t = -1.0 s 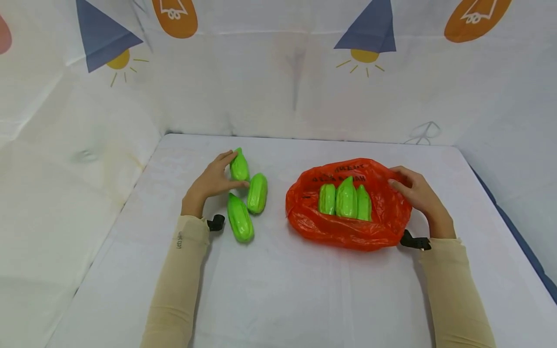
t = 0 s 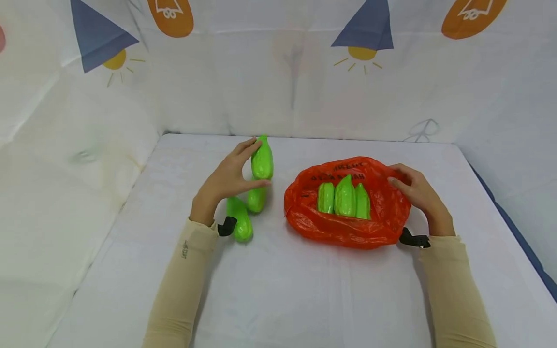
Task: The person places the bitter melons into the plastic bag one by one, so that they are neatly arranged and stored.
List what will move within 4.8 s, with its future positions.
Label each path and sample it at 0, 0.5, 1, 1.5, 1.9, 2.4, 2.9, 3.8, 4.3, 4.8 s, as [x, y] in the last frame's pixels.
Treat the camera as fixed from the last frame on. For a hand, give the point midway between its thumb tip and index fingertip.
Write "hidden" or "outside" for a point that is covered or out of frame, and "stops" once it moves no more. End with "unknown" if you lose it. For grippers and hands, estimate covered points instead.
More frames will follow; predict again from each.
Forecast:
green bitter melon: [262, 159] [297, 161] [315, 179] [332, 196] [330, 194] [341, 199] stops
left hand: [266, 161] [303, 165] unknown

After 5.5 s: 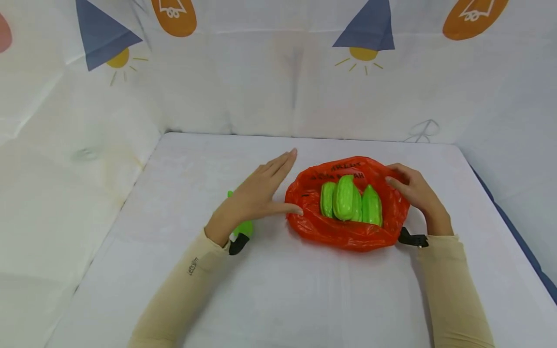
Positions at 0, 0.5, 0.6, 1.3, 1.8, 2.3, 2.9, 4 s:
green bitter melon: [243, 222] [243, 222] [243, 222] [229, 206] [223, 201] [218, 199] [186, 176] [206, 166]
left hand: [301, 183] [246, 190] [242, 193] [227, 198] [215, 197] [225, 200] [189, 177] [209, 167]

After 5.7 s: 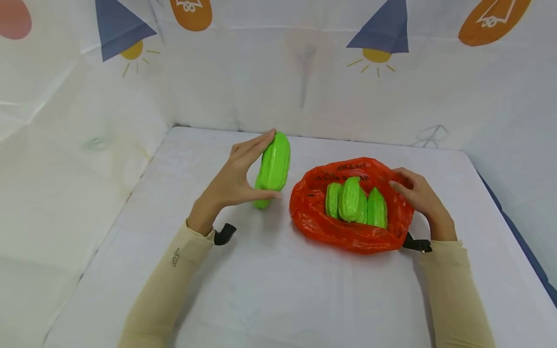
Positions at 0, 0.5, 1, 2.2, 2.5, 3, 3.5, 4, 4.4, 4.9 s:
green bitter melon: [275, 163] [318, 171] [339, 197] [322, 200] stops
left hand: [277, 167] [324, 177] [350, 196] [327, 203] [327, 203] unknown

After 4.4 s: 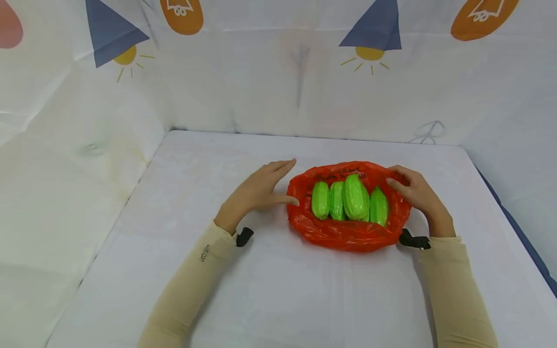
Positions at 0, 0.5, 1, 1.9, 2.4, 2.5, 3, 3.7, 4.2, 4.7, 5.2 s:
green bitter melon: [260, 190] [260, 190] [260, 191] [247, 182] [213, 167] [211, 167] [212, 159] [224, 153] [250, 160] [278, 172] [293, 179]
left hand: [298, 182] [266, 185] [263, 191] [247, 182] [212, 167] [210, 166] [210, 158] [222, 152] [251, 161] [279, 175] unknown

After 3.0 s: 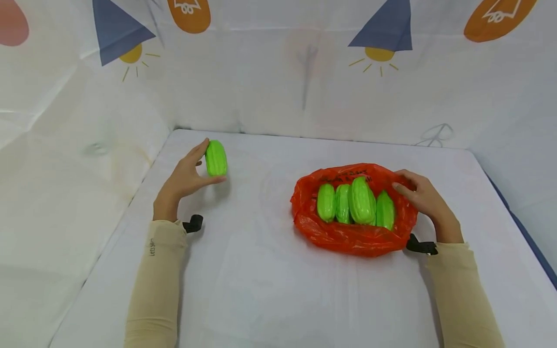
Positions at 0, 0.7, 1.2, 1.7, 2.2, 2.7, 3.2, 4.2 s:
green bitter melon: [217, 159] [229, 154] [256, 161] [284, 174] [299, 181] [315, 188] [324, 198] [334, 201]
left hand: [215, 158] [228, 153] [256, 162] [285, 176] unknown

